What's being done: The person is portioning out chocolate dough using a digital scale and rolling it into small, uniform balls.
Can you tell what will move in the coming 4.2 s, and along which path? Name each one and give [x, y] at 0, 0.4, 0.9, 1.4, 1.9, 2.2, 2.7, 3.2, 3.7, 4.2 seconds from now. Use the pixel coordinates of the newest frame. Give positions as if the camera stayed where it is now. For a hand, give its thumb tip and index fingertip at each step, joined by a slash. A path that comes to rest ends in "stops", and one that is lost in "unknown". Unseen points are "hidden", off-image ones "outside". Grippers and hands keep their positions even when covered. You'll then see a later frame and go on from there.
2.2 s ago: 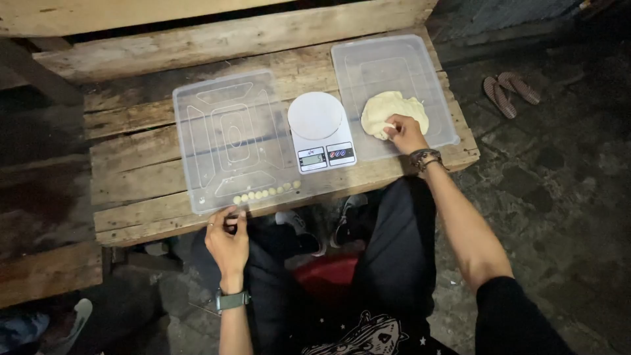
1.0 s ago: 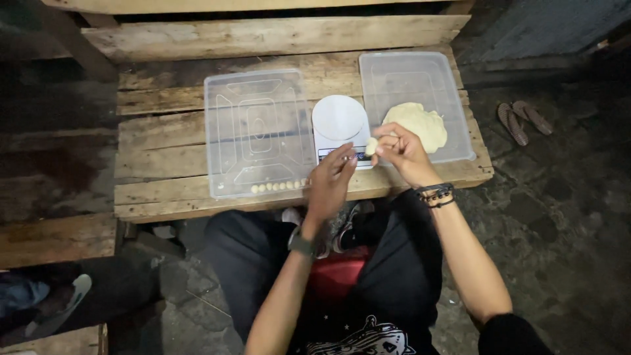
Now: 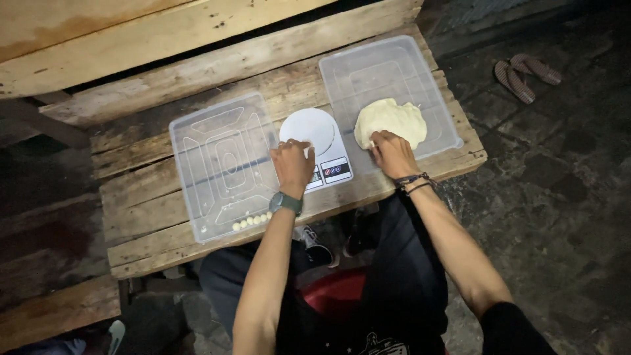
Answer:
small pale dough ball: [308, 150] [309, 149] [309, 149] [306, 149] [295, 162] hidden hidden hidden hidden hidden
left hand: [310, 150]/[310, 147] [293, 142]/[296, 138] [223, 249]/[221, 244] [208, 274]/[214, 270] [238, 255]/[243, 251] [265, 231]/[291, 212] [260, 279]/[290, 235] [248, 322]/[292, 272] outside/[290, 297] [263, 301]/[308, 264]
right hand: [375, 148]/[374, 146] [380, 134]/[380, 136] [322, 143]/[313, 142] [307, 148]/[304, 141] [298, 164]/[292, 159] [291, 269]/[286, 261] outside/[241, 303] outside/[271, 332] outside/[264, 336] outside/[255, 352]

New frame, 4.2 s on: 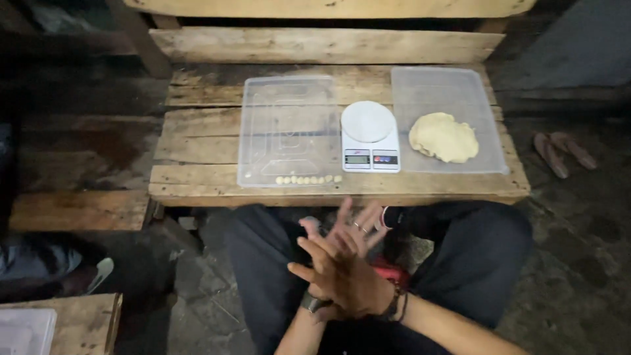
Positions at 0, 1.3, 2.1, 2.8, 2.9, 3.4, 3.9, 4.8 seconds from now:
small pale dough ball: hidden hidden hidden [440, 123] [443, 108] [405, 121] [380, 112] [374, 125]
left hand: [303, 231]/[355, 212] [268, 187]/[271, 175] [319, 179]/[317, 168] [350, 178]/[351, 168] [360, 171]/[361, 162] [404, 127]/[407, 115] [376, 111]/[377, 109] [363, 115]/[369, 113]
right hand: [314, 321]/[290, 265] [422, 142]/[421, 135] [427, 151]/[427, 142] [445, 128]/[442, 128] [441, 117]/[439, 118] [409, 128]/[403, 128] [419, 118]/[421, 117] [434, 134]/[433, 136]

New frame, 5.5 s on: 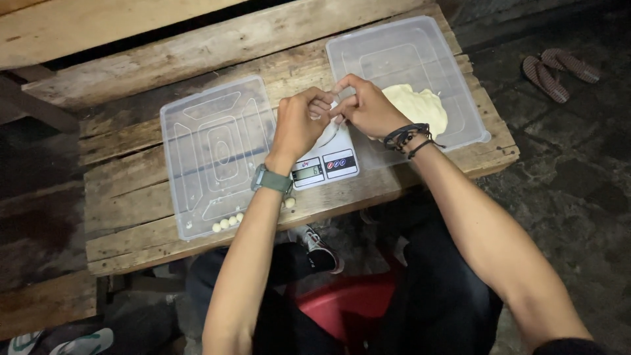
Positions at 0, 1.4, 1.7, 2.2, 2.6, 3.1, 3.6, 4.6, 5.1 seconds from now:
small pale dough ball: hidden [324, 114] [302, 149] [285, 180] hidden hidden hidden hidden hidden
left hand: [333, 114]/[334, 99] [314, 114]/[308, 108] [296, 154]/[293, 144] [270, 201]/[252, 180] [233, 199]/[258, 174] [236, 198]/[278, 156] [243, 212]/[288, 176] [248, 296]/[238, 247] [227, 233]/[254, 191]
right hand: [346, 111]/[332, 95] [331, 124]/[322, 114] [307, 147]/[300, 142] [283, 177]/[279, 171] [248, 245]/[256, 238] [267, 240]/[262, 209] [279, 225]/[270, 186] [256, 257]/[251, 200] [256, 279]/[239, 219]

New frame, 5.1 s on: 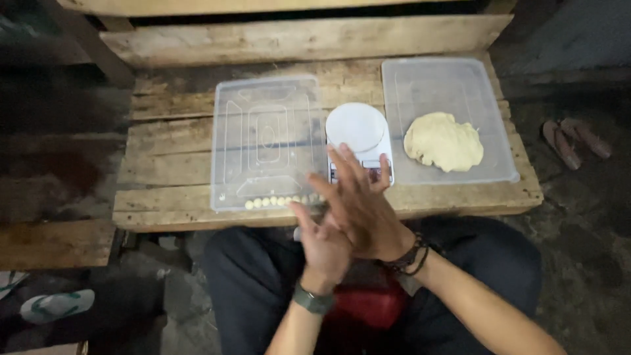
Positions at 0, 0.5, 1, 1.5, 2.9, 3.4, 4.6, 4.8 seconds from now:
small pale dough ball: hidden hidden hidden hidden [442, 121] [395, 131] [359, 123] [359, 123]
left hand: [284, 195]/[321, 161] [301, 200]/[319, 183] [334, 195]/[350, 185] [225, 209]/[238, 192] [236, 202]/[226, 190] [396, 153]/[395, 121] [324, 161]/[326, 158] [296, 192]/[299, 185]
right hand: [310, 239]/[302, 183] [325, 222]/[343, 192] [312, 212]/[310, 173] [427, 116]/[437, 102] [437, 130]/[438, 125] [405, 136]/[397, 129] [423, 148]/[426, 138] [428, 147]/[429, 142]

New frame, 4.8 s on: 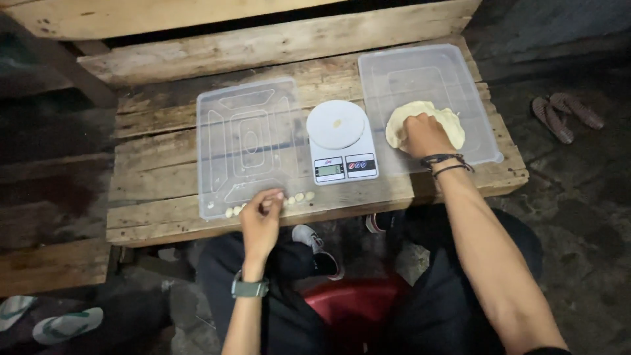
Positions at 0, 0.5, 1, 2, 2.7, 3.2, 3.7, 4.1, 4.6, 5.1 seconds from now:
small pale dough ball: [337, 123] [337, 123] [331, 111] hidden hidden hidden hidden [322, 200] [220, 214] [222, 213]
left hand: [280, 195]/[283, 188] [270, 210]/[270, 203] [285, 217]/[284, 210] [260, 205]/[309, 173] [241, 249]/[267, 190] [234, 223]/[286, 174] [297, 199]/[333, 170] [314, 193]/[320, 186] [222, 219]/[218, 208] [227, 213]/[226, 206]
right hand: [409, 139]/[410, 134] [353, 128]/[343, 121] [334, 119]/[331, 113] [303, 207]/[301, 183] [275, 310]/[253, 244] [278, 266]/[283, 195] [301, 200]/[316, 179] [350, 152]/[352, 155] [401, 99]/[400, 105] [397, 108]/[411, 107]

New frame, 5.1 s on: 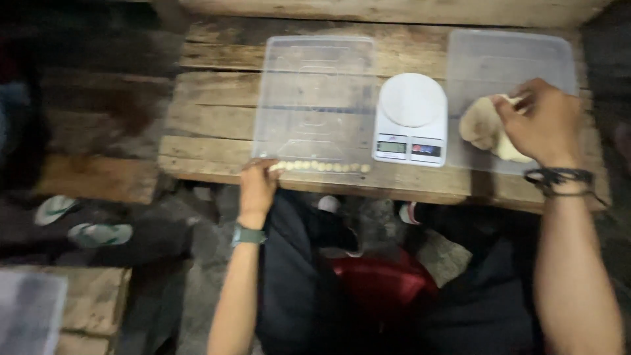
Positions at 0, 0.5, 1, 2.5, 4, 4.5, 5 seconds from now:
small pale dough ball: hidden hidden hidden [429, 116] hidden [410, 107] [410, 107]
left hand: [278, 170]/[279, 162] [278, 172]/[275, 156] [280, 177]/[276, 157] [430, 126]/[437, 118] [452, 100]/[459, 88] [406, 96]/[414, 90] [393, 83]/[395, 82]
right hand: [498, 99]/[512, 102] [466, 146]/[489, 117] [478, 140]/[482, 122] [452, 129]/[464, 115] [472, 101]/[459, 97] [484, 136]/[490, 120] [487, 126]/[483, 125]

